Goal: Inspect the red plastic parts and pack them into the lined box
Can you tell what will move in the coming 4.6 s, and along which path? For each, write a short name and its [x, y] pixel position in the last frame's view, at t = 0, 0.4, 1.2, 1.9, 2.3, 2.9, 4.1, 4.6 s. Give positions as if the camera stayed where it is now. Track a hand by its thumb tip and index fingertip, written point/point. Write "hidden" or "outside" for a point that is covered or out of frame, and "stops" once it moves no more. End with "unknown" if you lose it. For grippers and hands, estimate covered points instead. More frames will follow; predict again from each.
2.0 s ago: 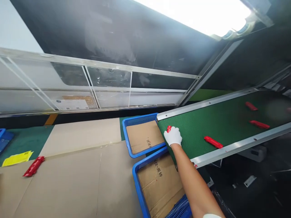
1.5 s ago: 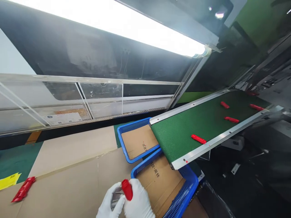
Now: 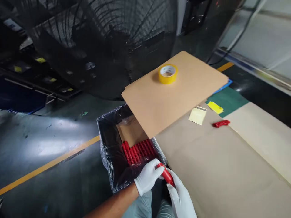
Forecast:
red plastic tube part: [166, 175] [130, 138] [128, 143] hidden hidden hidden hidden hidden
left hand: [166, 168]/[162, 171] [129, 137]/[129, 140] [130, 141]/[128, 142] [141, 150]/[139, 155] unknown
right hand: [170, 183]/[167, 169] [171, 162]/[172, 166] [177, 167]/[177, 170] [176, 168]/[174, 168] outside unknown

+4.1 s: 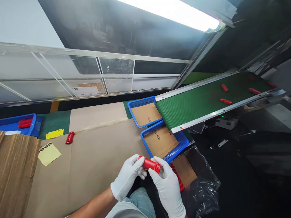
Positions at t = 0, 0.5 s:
red plastic tube part: [150, 164] [160, 173]
left hand: [145, 157]/[142, 166] [155, 166]/[148, 174]
right hand: [149, 169]/[152, 158] [159, 173]/[151, 166]

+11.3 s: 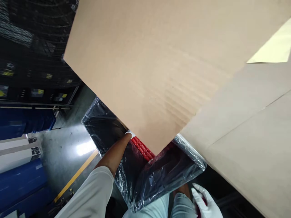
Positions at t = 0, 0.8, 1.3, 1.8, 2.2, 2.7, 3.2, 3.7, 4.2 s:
red plastic tube part: [200, 209] outside outside hidden hidden hidden hidden hidden hidden
left hand: [141, 122]/[140, 124] [176, 162]/[173, 168] unknown
right hand: [193, 187]/[192, 185] outside/[229, 208] outside outside unknown

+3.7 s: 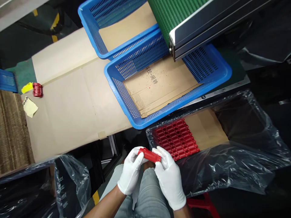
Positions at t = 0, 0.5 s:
left hand: [142, 152]/[143, 152] [149, 149]/[146, 153]

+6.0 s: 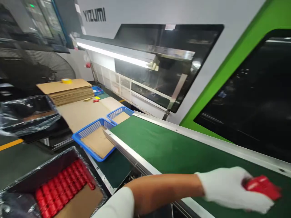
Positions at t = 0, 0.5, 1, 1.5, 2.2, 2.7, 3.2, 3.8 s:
red plastic tube part: hidden hidden [31, 202] [25, 188] [35, 167] [36, 177] [39, 187] [79, 193]
red plastic tube part: [263, 188] outside outside [11, 184] [27, 159] [29, 167] [29, 178] hidden
red plastic tube part: hidden hidden [35, 203] [25, 196] [29, 181] [13, 197] [19, 212] [43, 212]
left hand: [263, 205]/[259, 208] outside outside [16, 185]/[28, 180] [46, 159]/[36, 163] [45, 169]/[37, 172] [47, 178]/[38, 181] [81, 198]/[82, 197]

